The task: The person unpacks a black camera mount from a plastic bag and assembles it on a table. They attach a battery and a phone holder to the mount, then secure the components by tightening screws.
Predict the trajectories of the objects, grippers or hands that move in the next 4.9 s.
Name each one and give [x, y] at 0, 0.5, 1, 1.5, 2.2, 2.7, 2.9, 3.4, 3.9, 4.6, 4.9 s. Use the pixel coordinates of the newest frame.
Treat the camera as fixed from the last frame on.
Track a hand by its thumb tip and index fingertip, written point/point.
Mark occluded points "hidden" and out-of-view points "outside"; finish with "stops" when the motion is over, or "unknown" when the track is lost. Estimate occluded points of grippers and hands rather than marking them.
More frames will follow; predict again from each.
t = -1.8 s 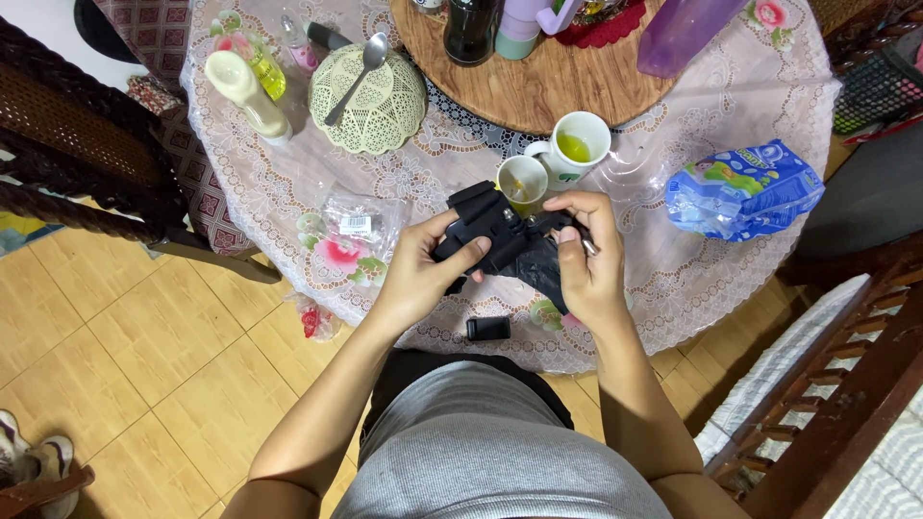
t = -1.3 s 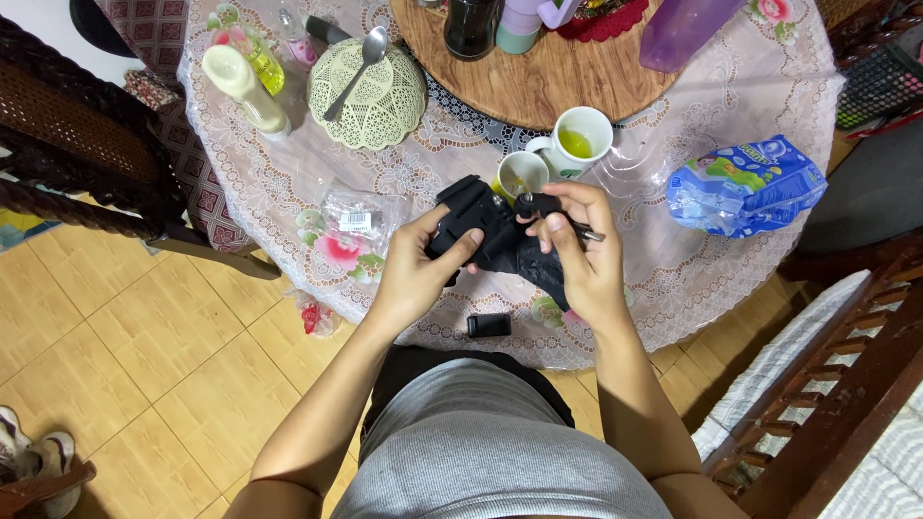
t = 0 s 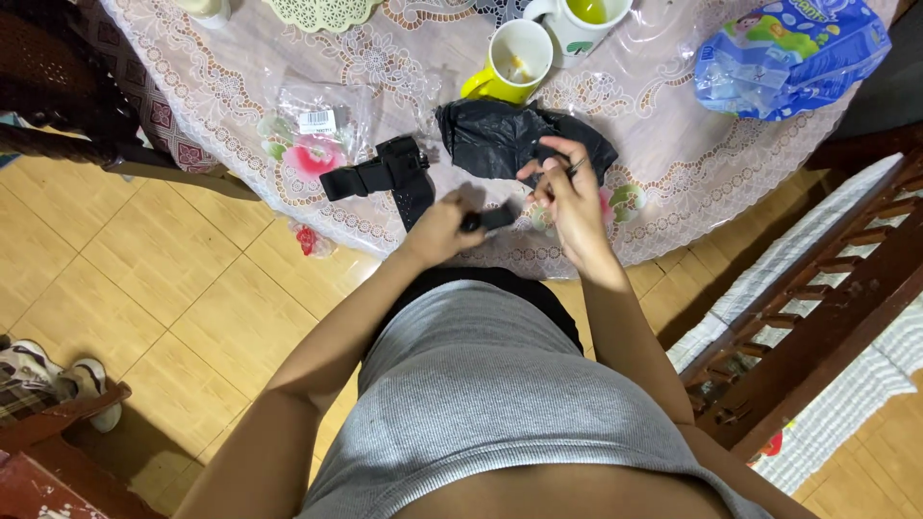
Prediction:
black phone holder clamp: [490, 219] [497, 114] [512, 107] [506, 116] [516, 110] [512, 115] [519, 113] [518, 121] [492, 121] [532, 102] [533, 109]
small black mount adapter: [549, 167] [552, 127] [525, 138] [525, 141] [529, 135] [533, 128] [540, 132] [534, 150] [554, 135] stops
black thumb screw with metal tip: hidden [608, 143] [595, 143] [580, 131] [581, 174] [582, 176] [587, 175] [599, 189] [613, 174] [620, 164] [622, 159]
left hand: [483, 237]/[475, 210] [463, 128]/[498, 115] [475, 129]/[511, 104] [523, 159]/[508, 108] [501, 140]/[508, 115] [518, 148]/[513, 111] [526, 151]/[519, 107] [520, 157]/[519, 107] [498, 132]/[524, 88] [539, 157]/[541, 115] [556, 149]/[546, 112]
right hand: [549, 162]/[542, 144] [575, 126]/[552, 114] [546, 139]/[544, 122] [552, 136]/[544, 142] [531, 150]/[547, 128] [536, 145]/[549, 118] [543, 144]/[559, 117] [544, 151]/[554, 121] [562, 140]/[573, 118] [569, 127]/[577, 103] [569, 132]/[574, 104]

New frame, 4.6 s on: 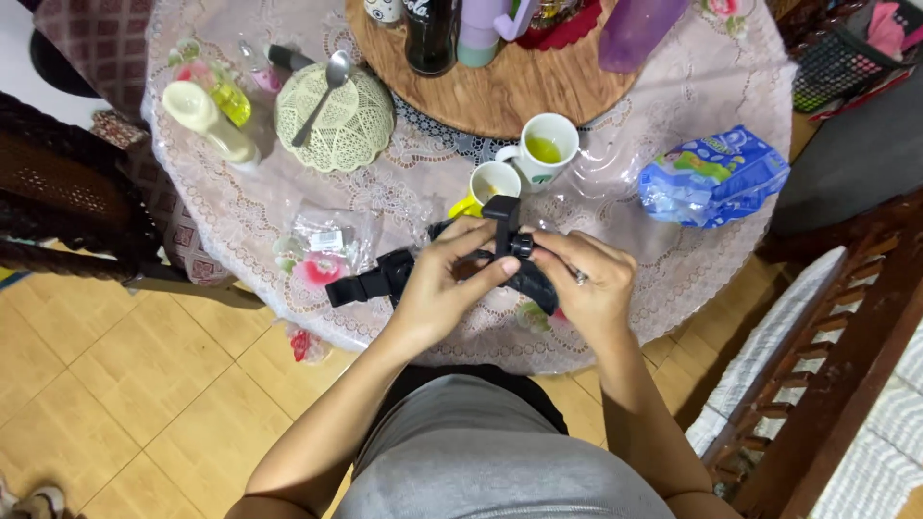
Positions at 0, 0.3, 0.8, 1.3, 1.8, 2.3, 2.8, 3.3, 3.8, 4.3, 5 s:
black phone holder clamp: [503, 228] [505, 233] [509, 228] [515, 220] [510, 229] [521, 225] [522, 219] [530, 224] [526, 230] [514, 236] [513, 240]
small black mount adapter: [522, 245] [525, 245] [528, 239] [530, 237] [532, 241] [545, 240] [542, 239] [552, 239] [543, 244] [541, 250] [540, 251]
black thumb screw with metal tip: [577, 272] [578, 270] [577, 275] [581, 280] [576, 283] [581, 283] [594, 283] [612, 268] stops
left hand: [511, 269]/[511, 236] [524, 263]/[515, 234] [528, 253]/[520, 221] [508, 235]/[528, 221] [524, 252]/[523, 217] [527, 257]/[519, 208] [526, 260]/[519, 215] [530, 267]/[541, 217] [518, 251]/[539, 243] [530, 272]/[539, 236] [538, 269]/[540, 232]
right hand: [535, 244]/[539, 228] [535, 248]/[537, 228] [537, 245]/[543, 224] [539, 243]/[547, 224] [536, 251]/[542, 221] [538, 245]/[558, 219] [544, 247]/[560, 219] [552, 243]/[563, 219] [545, 249]/[560, 224] [541, 257]/[551, 228] [551, 252]/[552, 227]

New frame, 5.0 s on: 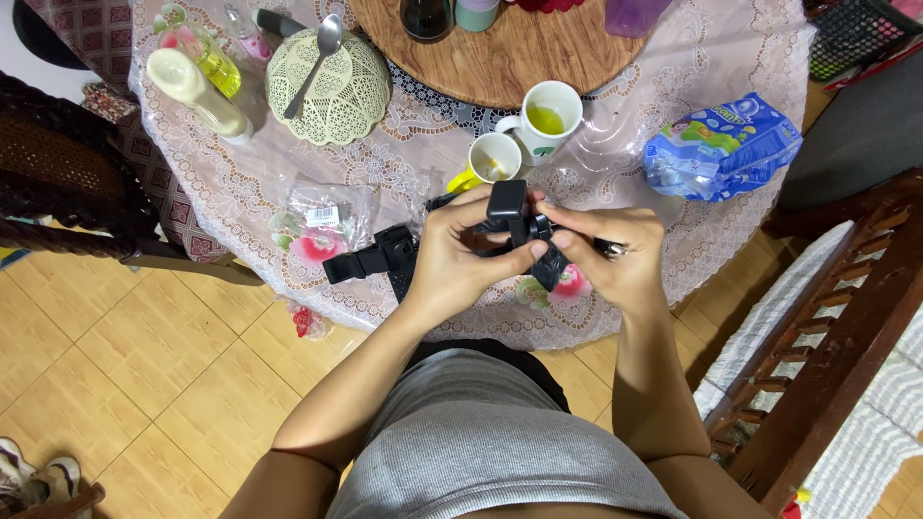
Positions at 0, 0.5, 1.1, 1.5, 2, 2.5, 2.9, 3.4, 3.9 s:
black phone holder clamp: [512, 216] [508, 222] [469, 215] [475, 234] [481, 247] [436, 209] [456, 214] [463, 166] [458, 153]
small black mount adapter: [541, 228] [536, 232] [491, 212] [499, 231] hidden hidden hidden hidden [488, 155]
black thumb screw with metal tip: [609, 247] [611, 256] [532, 287] [486, 305] [434, 326] stops
left hand: [537, 247]/[540, 208] [528, 248]/[534, 201] [482, 220]/[489, 195] [484, 235]/[499, 218] [488, 250]/[479, 230] [449, 222]/[447, 205] [443, 212]/[451, 203] [461, 210]/[432, 155] [458, 183]/[442, 153]
right hand: [552, 229]/[553, 203] [550, 234]/[559, 193] [477, 277]/[479, 261] [488, 261]/[489, 184] [489, 270]/[493, 226] [452, 233]/[450, 174] [461, 233]/[468, 180] [510, 169]/[521, 138] [498, 173]/[506, 148]

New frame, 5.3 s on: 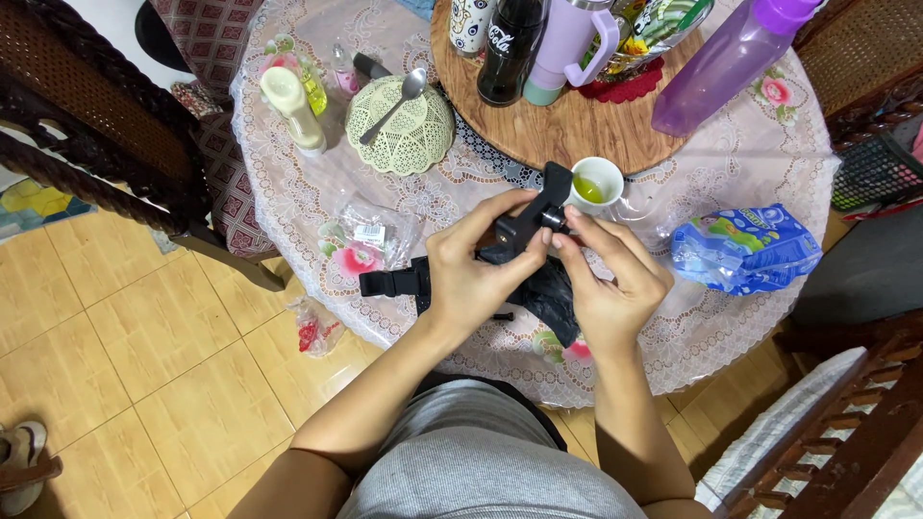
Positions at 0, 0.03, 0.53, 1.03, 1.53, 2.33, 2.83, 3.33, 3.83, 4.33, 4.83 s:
black phone holder clamp: [537, 209] [538, 208] [554, 204] [554, 204] [553, 206] [559, 206] [551, 208] [559, 214] [547, 213] [541, 213] [540, 214]
small black mount adapter: [554, 218] [555, 218] [567, 224] [570, 222] [569, 226] [572, 229] [566, 225] [574, 228] [561, 228] stops
left hand: [542, 236]/[526, 189] [543, 237]/[528, 190] [560, 248]/[546, 193] [558, 249]/[542, 192] [558, 250]/[537, 197] [561, 254]/[537, 208] [553, 250]/[535, 204] [559, 261]/[552, 207] [552, 246]/[531, 205] stops
right hand: [559, 232]/[576, 207] [560, 231]/[577, 207] [569, 238]/[591, 216] [562, 233]/[589, 219] [556, 234]/[582, 227] [562, 239]/[591, 219] [561, 235]/[586, 214] [585, 216]/[587, 228] [555, 240]/[575, 217] [547, 256]/[584, 216] [572, 220]/[576, 214]

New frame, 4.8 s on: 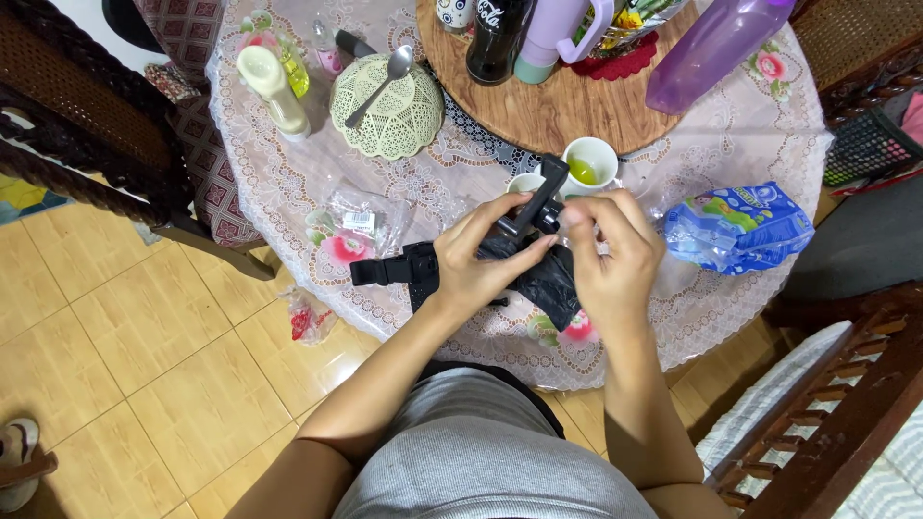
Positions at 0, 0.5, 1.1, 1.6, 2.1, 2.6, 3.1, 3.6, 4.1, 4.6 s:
black phone holder clamp: [534, 202] [525, 207] [528, 211] [525, 211] [522, 211] [525, 204] [522, 205] [519, 201] [514, 190] [519, 193]
small black mount adapter: [549, 218] [544, 218] [547, 219] [543, 218] [541, 219] [543, 211] [541, 210] [539, 204] stops
left hand: [547, 236]/[520, 193] [541, 240]/[526, 193] [542, 245]/[531, 222] [536, 244]/[523, 223] [538, 239]/[528, 206] [540, 230]/[529, 200] [536, 236]/[524, 216] [528, 223]/[522, 188] [535, 218]/[527, 189] [522, 216]/[528, 221]
right hand: [568, 207]/[571, 201] [538, 233]/[555, 204] [546, 230]/[560, 211] [540, 233]/[551, 201] [540, 237]/[559, 204] [540, 220]/[558, 207] [541, 225]/[550, 196] [541, 209]/[545, 192] [544, 213]/[548, 186] [545, 213]/[553, 202]

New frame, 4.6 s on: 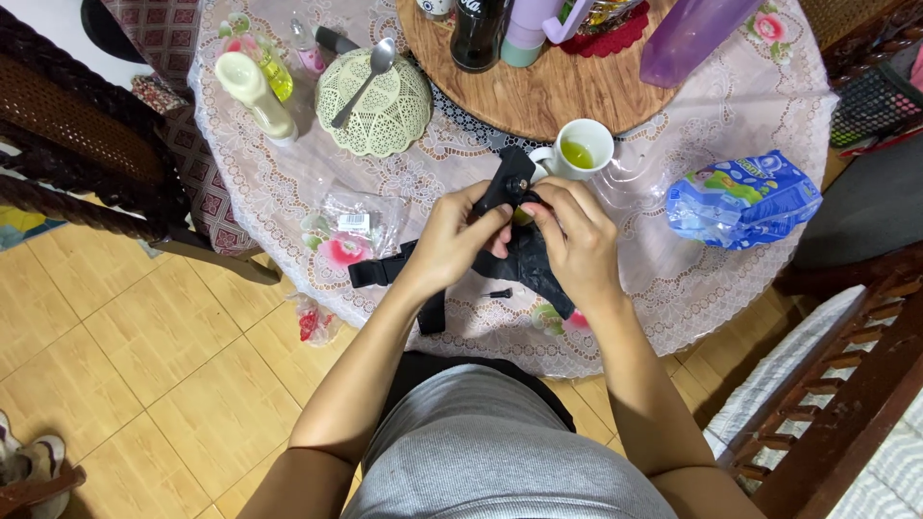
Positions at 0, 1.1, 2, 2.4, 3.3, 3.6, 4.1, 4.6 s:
black phone holder clamp: [503, 185] [514, 183] [525, 186] [520, 193] [517, 203] [519, 201] stops
small black mount adapter: [521, 189] [528, 195] [540, 196] [537, 196] [533, 209] hidden hidden hidden
left hand: [508, 208]/[515, 213] [510, 199]/[523, 194] [524, 203]/[516, 171] [527, 218]/[520, 177] [531, 231]/[517, 196] [535, 234]/[515, 192] [518, 231]/[504, 204] [504, 232]/[499, 203]
right hand: [531, 204]/[538, 192] [524, 216]/[556, 184] [535, 211]/[553, 176] [536, 211]/[548, 187] [532, 224]/[541, 199] [533, 217]/[542, 198] [554, 198]/[543, 183] [553, 208]/[555, 159]

